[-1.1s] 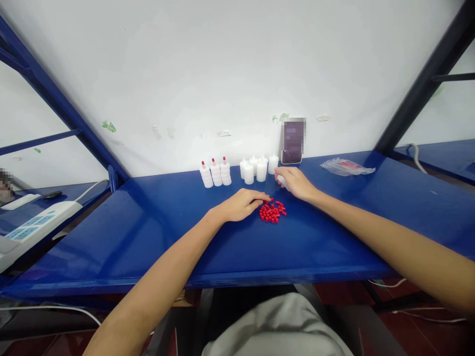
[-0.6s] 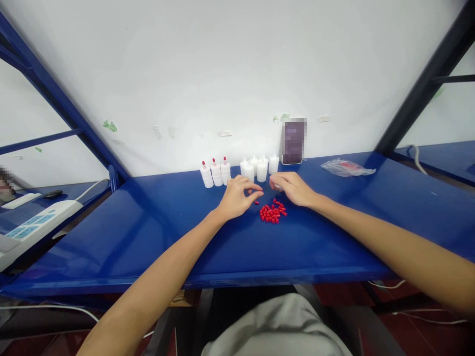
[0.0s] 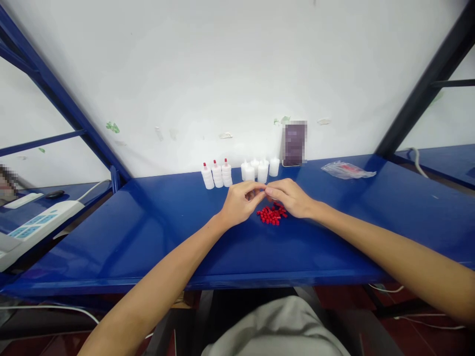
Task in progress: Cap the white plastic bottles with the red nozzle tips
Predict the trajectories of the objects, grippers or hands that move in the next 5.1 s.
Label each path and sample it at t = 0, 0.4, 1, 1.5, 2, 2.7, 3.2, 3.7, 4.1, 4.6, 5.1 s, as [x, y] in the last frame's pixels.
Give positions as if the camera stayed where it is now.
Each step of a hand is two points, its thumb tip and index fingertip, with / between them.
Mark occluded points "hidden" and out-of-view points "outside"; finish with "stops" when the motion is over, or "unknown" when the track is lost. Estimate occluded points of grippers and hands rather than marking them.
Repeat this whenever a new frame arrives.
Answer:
white plastic nozzle cap: hidden hidden [224, 188] [217, 189] [212, 192] stops
white plastic nozzle cap: hidden hidden hidden hidden hidden [273, 192] [266, 193] [216, 176] [208, 182] [211, 186] [211, 186]
red nozzle tip: hidden hidden hidden hidden hidden [266, 186] hidden hidden hidden [210, 181] [210, 181]
left hand: [267, 192]/[268, 191] [268, 198]/[271, 195] [226, 188]/[224, 186] [219, 192]/[218, 189] [247, 200]/[247, 198] [268, 191]/[267, 188] [273, 198]/[270, 193] [224, 172]/[222, 173] [211, 181]/[209, 181] [252, 193]/[261, 190] [265, 202]/[275, 202]
right hand: [265, 189]/[273, 203] [263, 193]/[271, 204] [268, 186]/[277, 186] [273, 180]/[270, 186] [271, 180]/[272, 187] [270, 184]/[270, 198] [266, 188]/[269, 201] [274, 181]/[274, 193] [275, 178]/[275, 190] [278, 176]/[278, 186] [277, 175]/[277, 185]

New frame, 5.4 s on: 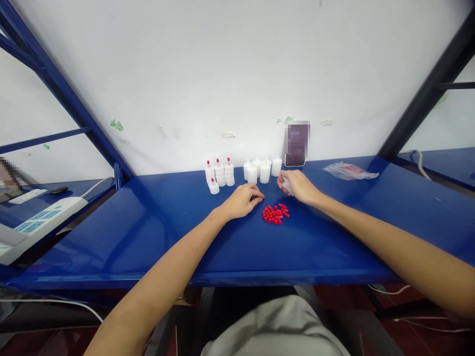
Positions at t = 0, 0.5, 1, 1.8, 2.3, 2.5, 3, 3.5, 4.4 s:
white plastic nozzle cap: [286, 184] [272, 184] [271, 185] [269, 187] [208, 177] [210, 180] [213, 182] stops
white plastic nozzle cap: hidden hidden hidden hidden hidden [281, 182] [287, 192] [287, 191] [280, 193]
red nozzle tip: [263, 199] [264, 180] [263, 181] [261, 182] [208, 172] [209, 173] [212, 176] stops
left hand: [262, 199]/[267, 200] [267, 187]/[266, 181] [270, 193]/[273, 189] [265, 188]/[263, 185] [211, 177]/[210, 177] [212, 177]/[209, 179] [249, 187]/[243, 197] [257, 198]/[246, 208] [273, 193]/[272, 190]
right hand: [280, 172]/[282, 189] [271, 182]/[274, 193] [265, 191]/[275, 204] [268, 187]/[267, 192] [277, 184]/[272, 182] [277, 185]/[273, 186] [278, 203]/[282, 205] [278, 199]/[281, 200] [272, 186]/[273, 183]

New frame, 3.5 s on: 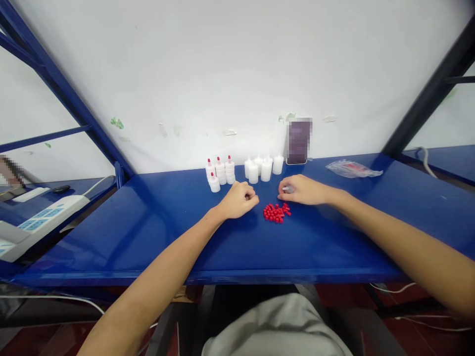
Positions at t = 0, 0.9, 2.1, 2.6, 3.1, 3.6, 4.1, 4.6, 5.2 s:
white plastic nozzle cap: [288, 189] [281, 191] [208, 174] [211, 175] [213, 177] [213, 177] [213, 177] [213, 177] hidden
white plastic nozzle cap: hidden hidden hidden [283, 174] [281, 173] [283, 175] [274, 185] [269, 185] [204, 167]
red nozzle tip: hidden [272, 184] hidden hidden [211, 170] [211, 170] [211, 170] [211, 170] hidden
red nozzle tip: hidden hidden hidden hidden hidden [265, 203] [266, 184] [237, 171] [207, 159]
left hand: [258, 197]/[247, 206] [274, 191]/[273, 188] [211, 168]/[209, 172] [239, 178]/[242, 178] [266, 204]/[276, 207] [262, 203]/[267, 203] [271, 187]/[267, 184] [269, 188]/[271, 185] [211, 160]/[210, 159]
right hand: [279, 198]/[282, 199] [273, 184]/[274, 181] [282, 180]/[276, 180] [278, 172]/[271, 173] [276, 173]/[271, 178] [276, 176]/[272, 178] [266, 187]/[263, 190] [267, 186]/[263, 193] [276, 180]/[272, 173]

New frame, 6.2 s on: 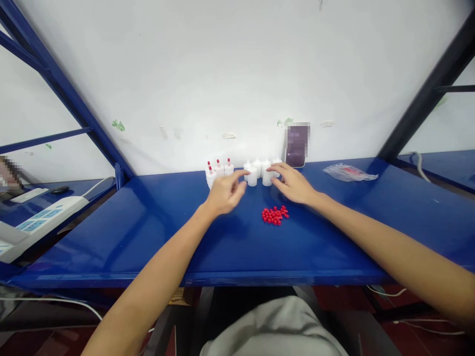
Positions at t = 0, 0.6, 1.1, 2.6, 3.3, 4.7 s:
stack of white nozzle caps: [267, 176] [273, 182] [272, 187] [276, 187] [278, 186] hidden
white plastic nozzle cap: hidden hidden hidden [237, 188] [227, 190] [227, 190]
red nozzle tip: hidden hidden [260, 189] [234, 183] [224, 183] [224, 183]
left hand: [244, 183]/[250, 178] [263, 210]/[270, 209] [259, 193]/[261, 190] [240, 186]/[236, 187] [263, 205]/[278, 205] [265, 198]/[269, 195]
right hand: [273, 179]/[267, 173] [268, 184]/[266, 179] [267, 192]/[265, 188] [269, 189]/[266, 189] [272, 187]/[267, 189] [264, 193]/[265, 198]

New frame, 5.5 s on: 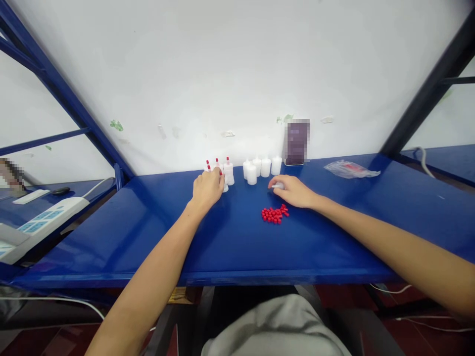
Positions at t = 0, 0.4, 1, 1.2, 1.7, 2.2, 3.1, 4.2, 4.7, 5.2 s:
stack of white nozzle caps: [279, 185] [282, 181] [278, 186] [277, 187] [273, 191] [275, 192] hidden [279, 177] [275, 185] [271, 191]
red nozzle tip: hidden hidden hidden hidden [262, 191] [266, 192] hidden [223, 176] stops
left hand: [222, 176]/[218, 176] [225, 179]/[220, 180] [263, 207]/[275, 210] [264, 207]/[273, 208] [261, 195]/[265, 193] [265, 196]/[270, 194] [227, 168]/[226, 168] [270, 208]/[274, 208] [256, 199]/[263, 198] [266, 194]/[265, 192]
right hand: [275, 190]/[269, 190] [280, 182]/[279, 187] [279, 180]/[280, 187] [279, 182]/[277, 179] [267, 194]/[264, 193] [266, 197]/[269, 199] [268, 183]/[272, 188] [276, 181]/[270, 177] [273, 187]/[268, 186] [268, 193]/[268, 199]

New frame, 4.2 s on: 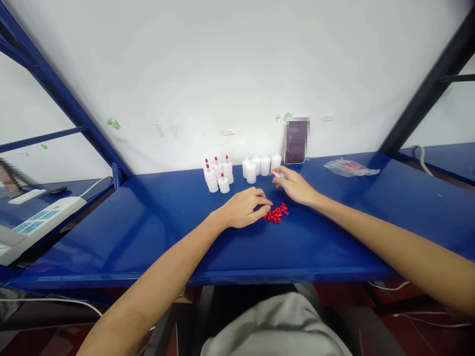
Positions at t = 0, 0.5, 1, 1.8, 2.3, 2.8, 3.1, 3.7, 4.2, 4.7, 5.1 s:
stack of white nozzle caps: [279, 176] [275, 183] [271, 189] [275, 182] [275, 180] [292, 192] [288, 188] [278, 182] [274, 183] [270, 183] [267, 184]
white plastic nozzle cap: hidden hidden hidden [227, 167] [220, 174] stops
red nozzle tip: hidden [259, 196] [262, 188] [234, 176] [221, 170] stops
red nozzle tip: hidden hidden hidden hidden hidden [282, 203] [264, 199] [265, 186] [264, 184] [262, 183] [260, 181]
left hand: [269, 207]/[274, 207] [255, 197]/[263, 197] [266, 192]/[264, 191] [236, 165]/[232, 167] [224, 171]/[223, 170] [255, 190]/[257, 195] [259, 192]/[255, 202] [267, 193]/[269, 186] [267, 194]/[271, 191] [268, 193]/[270, 193] [263, 183]/[262, 183]
right hand: [275, 179]/[270, 176] [273, 186]/[268, 185] [268, 192]/[268, 198] [273, 188]/[265, 180] [273, 179]/[267, 176] [289, 209]/[283, 206] [281, 199]/[280, 200] [265, 188]/[266, 191] [267, 191]/[273, 199] [265, 192]/[260, 194] [264, 183]/[254, 176]

